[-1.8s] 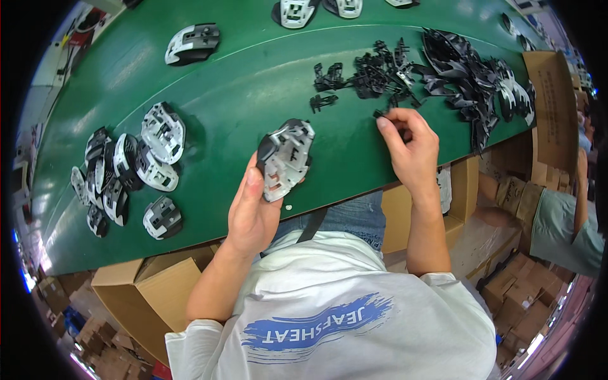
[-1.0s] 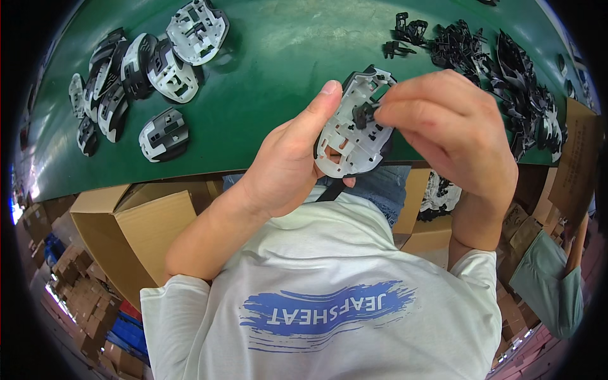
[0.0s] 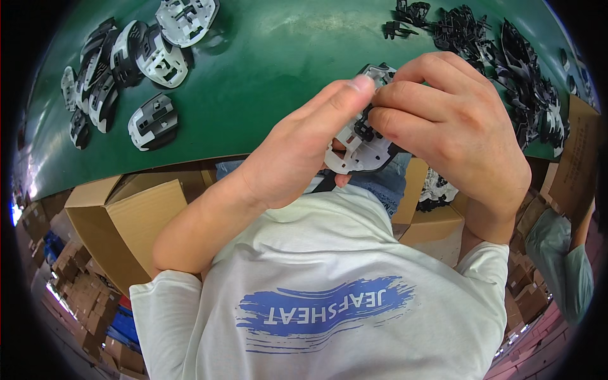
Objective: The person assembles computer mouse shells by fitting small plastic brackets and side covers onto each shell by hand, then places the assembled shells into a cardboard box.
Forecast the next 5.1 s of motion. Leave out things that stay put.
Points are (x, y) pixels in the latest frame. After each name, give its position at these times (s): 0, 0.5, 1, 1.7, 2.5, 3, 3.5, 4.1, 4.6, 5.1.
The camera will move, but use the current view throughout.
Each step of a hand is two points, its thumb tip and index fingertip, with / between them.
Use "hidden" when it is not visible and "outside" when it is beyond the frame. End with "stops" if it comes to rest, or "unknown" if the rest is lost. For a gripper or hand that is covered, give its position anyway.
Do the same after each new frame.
black and white mouse shell: (364, 128) (372, 117) (372, 110) (373, 110) (362, 106) (248, 205) (151, 211) (191, 178) hidden hidden
small black plastic bracket: (365, 127) (377, 115) (376, 112) (371, 104) (357, 103) hidden hidden hidden hidden hidden
left hand: (354, 77)/(381, 111) (373, 135)/(380, 95) (361, 129)/(365, 90) (355, 124)/(358, 81) (338, 116)/(339, 74) (191, 238)/(223, 118) (152, 217)/(142, 215) (198, 181)/(182, 176) (56, 166)/(43, 166) unknown
right hand: (405, 140)/(395, 119) (410, 141)/(402, 120) (402, 122)/(407, 107) (375, 123)/(395, 63) (365, 121)/(378, 55) (312, 228)/(250, 103) (469, 52)/(485, 45) (472, 50)/(485, 47) (465, 73)/(469, 72) (456, 68)/(467, 63)

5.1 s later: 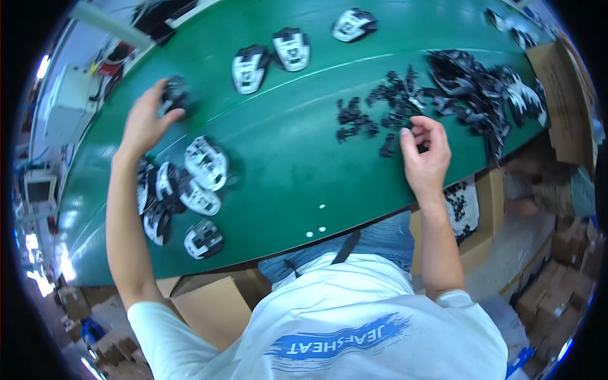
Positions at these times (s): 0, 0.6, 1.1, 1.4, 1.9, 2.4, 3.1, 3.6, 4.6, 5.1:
black and white mouse shell: (174, 97) (324, 189) (330, 220) (333, 221) (330, 215) (339, 220) (337, 224) (337, 230) (337, 233) (335, 225)
small black plastic bracket: (416, 139) (381, 169) (331, 225) (332, 224) (334, 215) (334, 219) (334, 225) (333, 228) (333, 229) (330, 224)
left hand: (172, 111)/(162, 78) (286, 176)/(328, 165) (294, 195)/(340, 193) (332, 228)/(339, 190) (328, 232)/(328, 194) (327, 232)/(324, 198) (327, 239)/(319, 205) (328, 232)/(320, 212) (330, 233)/(321, 214) (327, 240)/(315, 215)
right hand: (406, 132)/(413, 122) (384, 181)/(387, 163) (358, 216)/(344, 215) (355, 216)/(342, 209) (345, 226)/(343, 200) (343, 218)/(344, 196) (344, 228)/(329, 194) (345, 233)/(325, 198) (346, 229)/(327, 199) (343, 237)/(324, 183)

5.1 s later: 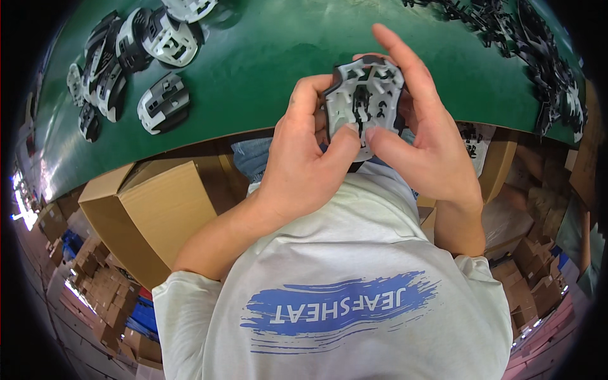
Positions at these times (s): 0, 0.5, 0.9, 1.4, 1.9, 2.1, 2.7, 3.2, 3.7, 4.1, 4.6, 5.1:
black and white mouse shell: (365, 106) (358, 106) (368, 101) (147, 211) (194, 192) (210, 189) (181, 201) hidden hidden hidden hidden hidden
black and white mouse shell: hidden hidden hidden hidden outside outside outside outside outside hidden (285, 56) (329, 60)
small black plastic bracket: (361, 103) (356, 106) (364, 97) (142, 208) hidden hidden hidden hidden hidden hidden hidden hidden
small black plastic bracket: hidden hidden hidden hidden hidden outside (445, 5) (444, 47) (434, 44) (410, 64) (291, 41) (329, 39)
left hand: (348, 125)/(336, 85) (343, 122)/(330, 79) (353, 124)/(337, 76) (116, 255)/(134, 172) (203, 199)/(187, 192) (215, 193)/(199, 189) (187, 202)/(171, 201) (163, 202)/(151, 205) unknown
right hand: (378, 127)/(372, 37) (371, 125)/(375, 42) (376, 116)/(378, 34) (354, 62)/outside outside outside (463, 12)/outside (447, 45)/(450, 36) (438, 48)/(439, 38) (415, 68)/(420, 56) (305, 36)/(309, 15) (340, 42)/(351, 40)

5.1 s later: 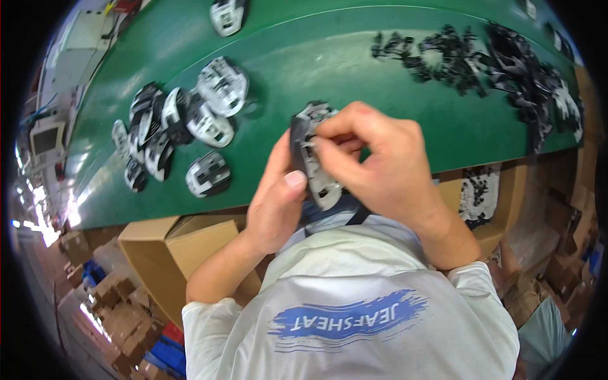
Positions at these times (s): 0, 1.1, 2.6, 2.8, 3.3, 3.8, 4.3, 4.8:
black and white mouse shell: (316, 155) (318, 162) (330, 152) (332, 156) (337, 162) (345, 167) (353, 170) (352, 168)
small black plastic bracket: (312, 144) (320, 156) (338, 164) (336, 163) (338, 165) (346, 168) (356, 173) (351, 171)
left hand: (290, 175)/(300, 123) (308, 186)/(312, 133) (336, 194)/(310, 120) (342, 190)/(318, 123) (334, 179)/(328, 142) (344, 183)/(339, 147) (358, 191)/(346, 146) (353, 188)/(345, 145)
right hand: (319, 145)/(326, 142) (333, 167)/(334, 111) (348, 158)/(351, 145) (346, 155)/(353, 147) (352, 162)/(355, 153) (355, 154)/(359, 148) (365, 161)/(358, 153) (365, 166)/(366, 158)

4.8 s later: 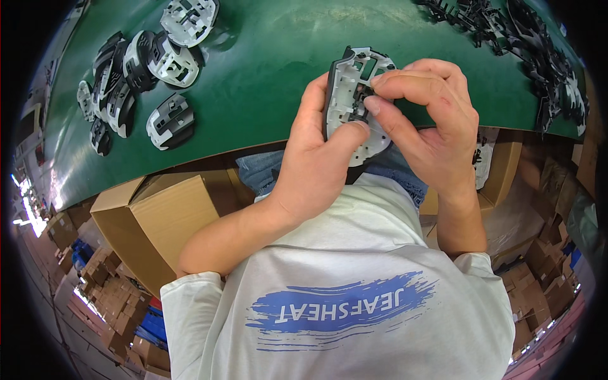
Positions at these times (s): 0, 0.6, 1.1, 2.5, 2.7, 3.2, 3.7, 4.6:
black and white mouse shell: (359, 105) (365, 114) (360, 119) (188, 195) (120, 219) (205, 207) hidden hidden
black and white mouse shell: outside outside outside outside outside outside outside (280, 22)
small black plastic bracket: hidden hidden hidden hidden hidden hidden outside (376, 28)
left hand: (361, 128)/(352, 77) (356, 130)/(353, 85) (355, 139)/(353, 90) (169, 243)/(197, 152) (130, 242)/(119, 212) (206, 218)/(198, 219) (97, 204)/(87, 207) outside
right hand: (377, 103)/(383, 90) (378, 113)/(388, 69) (380, 115)/(381, 69) (191, 239)/(148, 72) (193, 219)/(149, 97) (415, 19)/outside outside (381, 40)/outside

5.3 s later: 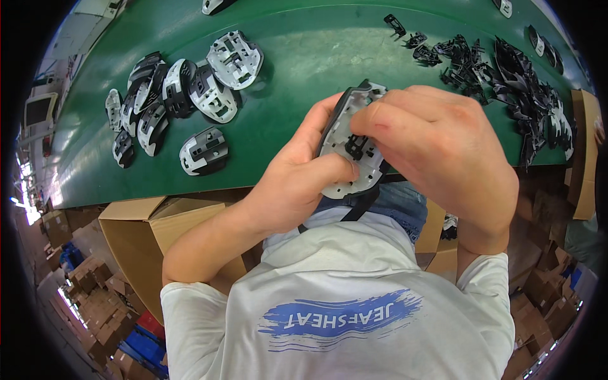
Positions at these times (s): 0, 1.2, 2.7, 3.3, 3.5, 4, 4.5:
black and white mouse shell: (353, 140) (357, 146) (369, 155) (368, 151) (370, 153) (369, 141) (357, 136)
small black plastic bracket: (356, 145) (361, 153) (375, 152) (371, 151) (371, 150) (367, 139) (351, 132)
left hand: (347, 163)/(359, 99) (361, 170)/(363, 114) (369, 172)/(370, 120) (358, 169)/(362, 130) (359, 170)/(357, 124) (349, 153)/(346, 111) (341, 152)/(333, 112)
right hand: (389, 138)/(374, 127) (384, 154)/(372, 137) (397, 157)/(398, 143) (387, 167)/(392, 149) (376, 175)/(395, 126) (368, 157)/(395, 92) (360, 150)/(362, 98)

